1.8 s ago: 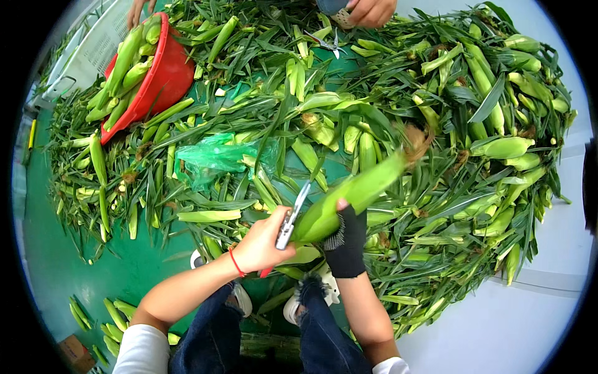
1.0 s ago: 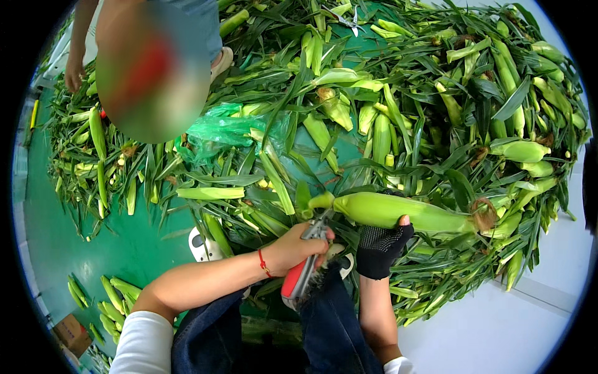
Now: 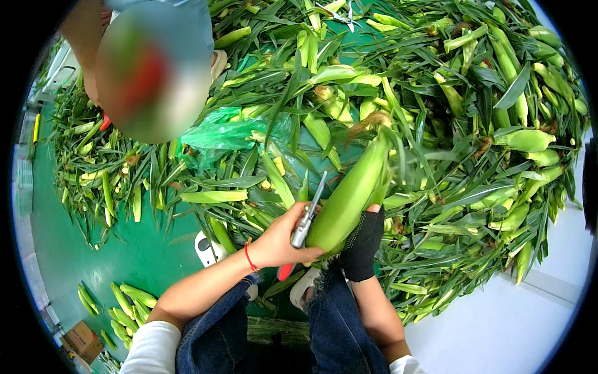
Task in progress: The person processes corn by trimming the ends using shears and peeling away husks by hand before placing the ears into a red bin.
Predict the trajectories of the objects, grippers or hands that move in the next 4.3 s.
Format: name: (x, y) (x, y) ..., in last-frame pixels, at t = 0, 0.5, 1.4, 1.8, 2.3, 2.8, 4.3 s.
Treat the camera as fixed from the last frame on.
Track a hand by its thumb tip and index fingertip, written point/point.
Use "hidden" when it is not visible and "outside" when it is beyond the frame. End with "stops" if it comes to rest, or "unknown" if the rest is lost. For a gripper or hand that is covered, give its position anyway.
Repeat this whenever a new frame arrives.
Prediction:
red-handled pruning shears: (305, 223) (311, 239) (292, 193) (289, 191) (275, 187) (268, 187) (293, 203)
ear of corn in green husk: (353, 194) (357, 198) (332, 216) (324, 209) (331, 206) (322, 203) hidden
left hand: (319, 253)/(317, 213) (312, 265)/(318, 221) (312, 208)/(308, 182) (303, 195)/(305, 179) (287, 204)/(294, 171) (272, 199)/(286, 172) (277, 210)/(282, 185)
right hand: (376, 204)/(359, 197) (354, 208)/(349, 200) (321, 240)/(346, 202) (308, 236)/(336, 197) (352, 213)/(305, 193) (345, 176)/(324, 177) (273, 256)/(268, 233)

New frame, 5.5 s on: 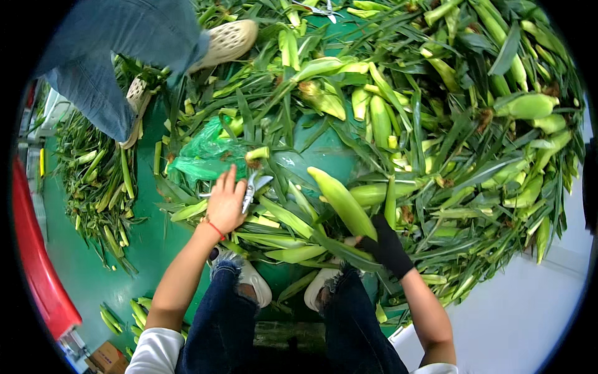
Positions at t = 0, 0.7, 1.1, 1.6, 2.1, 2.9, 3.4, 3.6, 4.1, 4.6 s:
red-handled pruning shears: (249, 193) (303, 252) (290, 230) (247, 217) (295, 228) (276, 202) (245, 199) (259, 216) (245, 208) (233, 199)
ear of corn in green husk: (346, 206) (357, 211) (355, 192) (361, 185) (324, 202) (314, 222) (300, 212) (303, 220) (310, 225) (305, 240)
left hand: (240, 211)/(240, 185) (302, 265)/(303, 240) (310, 255)/(303, 224) (266, 215)/(263, 200) (292, 241)/(303, 200) (289, 219)/(287, 190) (265, 226)/(270, 184) (284, 246)/(280, 203) (254, 211)/(265, 180) (244, 188)/(261, 169)
right hand: (354, 236)/(363, 221) (365, 217)/(360, 202) (363, 189)/(355, 170) (409, 173)/(376, 158) (327, 229)/(344, 198) (305, 241)/(323, 203) (330, 200)/(297, 191) (309, 224)/(305, 191) (355, 204)/(304, 197) (331, 232)/(303, 188)

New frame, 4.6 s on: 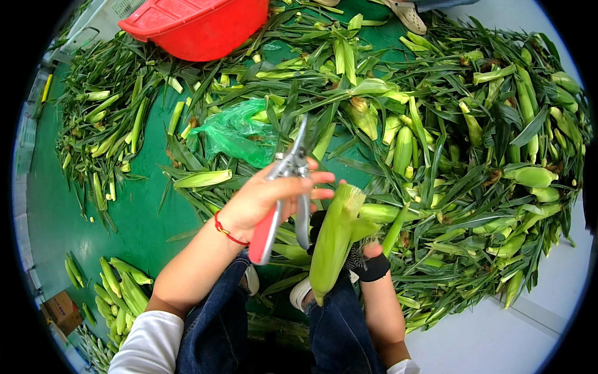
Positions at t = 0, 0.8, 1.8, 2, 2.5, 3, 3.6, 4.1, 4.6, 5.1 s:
red-handled pruning shears: (286, 185) (317, 262) (302, 217) (292, 222) (275, 199) (274, 197) (267, 194) (202, 169) (163, 147) (174, 39)
ear of corn in green husk: (335, 240) (398, 222) (351, 215) (368, 222) (317, 180) (300, 173) (291, 181) (229, 148) (195, 129) (201, 8)
green plastic bag: (235, 132) (235, 132) (235, 132) (235, 132) (235, 132) (235, 132) (235, 132) (235, 132) (235, 132) (231, 181)
left hand: (306, 179)/(319, 164) (332, 262)/(344, 252) (311, 238)/(314, 209) (281, 237)/(291, 214) (293, 217)/(288, 187) (288, 213)/(281, 181) (288, 203)/(287, 172) (210, 156)/(228, 143) (169, 133)/(195, 106) (173, 16)/(180, 21)
right hand: (371, 238)/(336, 191) (453, 220)/(432, 203) (398, 199)/(372, 194) (415, 200)/(391, 195) (305, 189)/(326, 164) (304, 204)/(310, 186) (317, 211)/(321, 210) (315, 241)/(315, 223) (280, 159)/(279, 141) (252, 227)/(248, 213)

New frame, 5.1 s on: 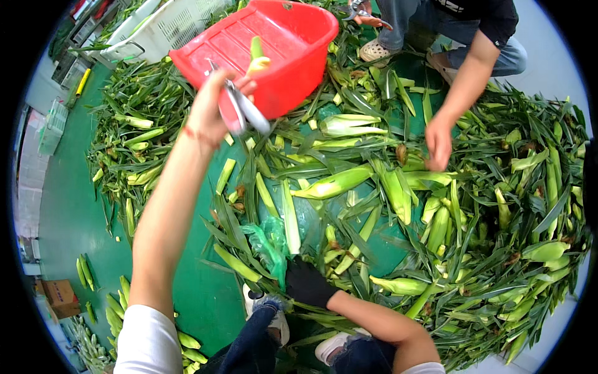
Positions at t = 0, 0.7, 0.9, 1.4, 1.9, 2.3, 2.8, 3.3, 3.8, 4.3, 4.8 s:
red-handled pruning shears: (234, 98) (237, 196) (285, 211) (353, 300) (352, 299) (325, 266) (347, 274) (355, 283) (350, 316) (337, 289) (354, 303)
ear of corn in green husk: (336, 183) (324, 198) (400, 250) (417, 292) (396, 290) (384, 304) (377, 290) (375, 298) (419, 288) (420, 291) (405, 290)
green plastic bag: (274, 245) (270, 230) (274, 239) stops
left hand: (234, 72)/(239, 76) (245, 193)/(237, 186) (311, 213)/(303, 195) (354, 320)/(355, 292) (344, 311)/(372, 275) (332, 278)/(331, 264) (358, 286)/(366, 263) (374, 293)/(380, 259) (361, 318)/(367, 302) (348, 302)/(358, 282) (362, 317)/(361, 291)
right hand: (289, 290)/(287, 275) (340, 205)/(334, 185) (406, 260)/(392, 258) (418, 298)/(415, 279) (389, 304)/(406, 277) (372, 312)/(390, 284) (376, 313)/(381, 278) (394, 299)/(375, 269) (441, 292)/(435, 277) (452, 285)/(435, 271) (423, 286)/(416, 276)

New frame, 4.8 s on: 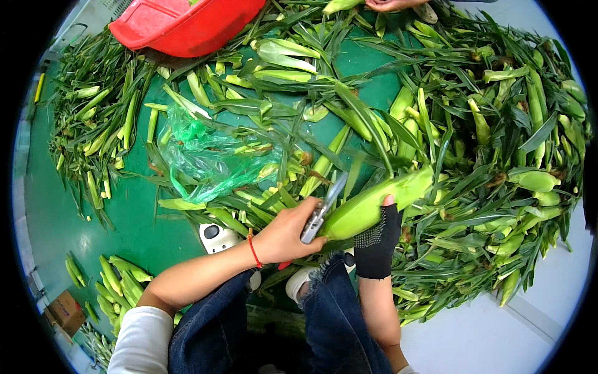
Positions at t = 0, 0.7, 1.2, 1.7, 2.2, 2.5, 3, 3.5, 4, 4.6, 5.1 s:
red-handled pruning shears: (314, 224) (309, 235) (288, 161) (323, 248) (232, 195) (161, 27) (327, 222) (284, 182) (316, 242) (298, 200) (291, 220)
ear of corn in green husk: (374, 206) (364, 212) (348, 226) (401, 211) (262, 171) (170, 4) (169, 14) stops
ear of corn in green husk: (362, 122) (362, 122) (362, 122) (362, 122) (362, 122) (353, 113) (388, 177) (404, 195) (417, 203) (362, 199) (370, 211)
left hand: (326, 241)/(320, 209) (312, 255)/(321, 205) (298, 169)/(296, 152) (336, 250)/(344, 229) (258, 201)/(254, 166) outside (339, 249)/(333, 207) (291, 193)/(282, 164) (332, 239)/(335, 224) (297, 215)/(312, 174) (297, 239)/(310, 207)
right hand: (394, 199)/(386, 189) (371, 201)/(365, 190) (365, 206)/(343, 202) (416, 213)/(408, 193) (317, 194)/(312, 179) (357, 130)/(365, 104) (361, 216)/(372, 189) (403, 201)/(393, 186) (390, 201)/(401, 187) (349, 236)/(370, 205) (386, 215)/(357, 207)

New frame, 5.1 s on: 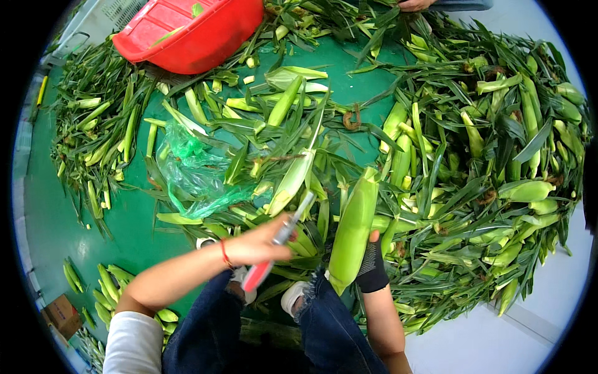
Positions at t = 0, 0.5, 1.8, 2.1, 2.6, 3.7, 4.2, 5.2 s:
red-handled pruning shears: (281, 237) (301, 232) (255, 150) (277, 221) (273, 200) (303, 222) (255, 209) (284, 195)
ear of corn in green husk: (354, 230) (342, 239) (179, 4) stops
ear of corn in green husk: (527, 192) (527, 192) (336, 199) (333, 204) (355, 157) (370, 205) (365, 217) (329, 236)
left hand: (286, 256)/(299, 224) (306, 243)/(317, 204) (274, 151)/(270, 135) (299, 226)/(311, 214) (292, 232)/(298, 183) (315, 248)/(307, 210) (269, 222)/(275, 194) (300, 211)/(299, 174)
right hand: (374, 232)/(346, 223) (371, 230)/(343, 219) (362, 200)/(367, 180) (366, 197)/(357, 184) (374, 226)/(363, 198) (391, 205)/(378, 189) (391, 204)/(369, 187) (321, 239)/(332, 213)

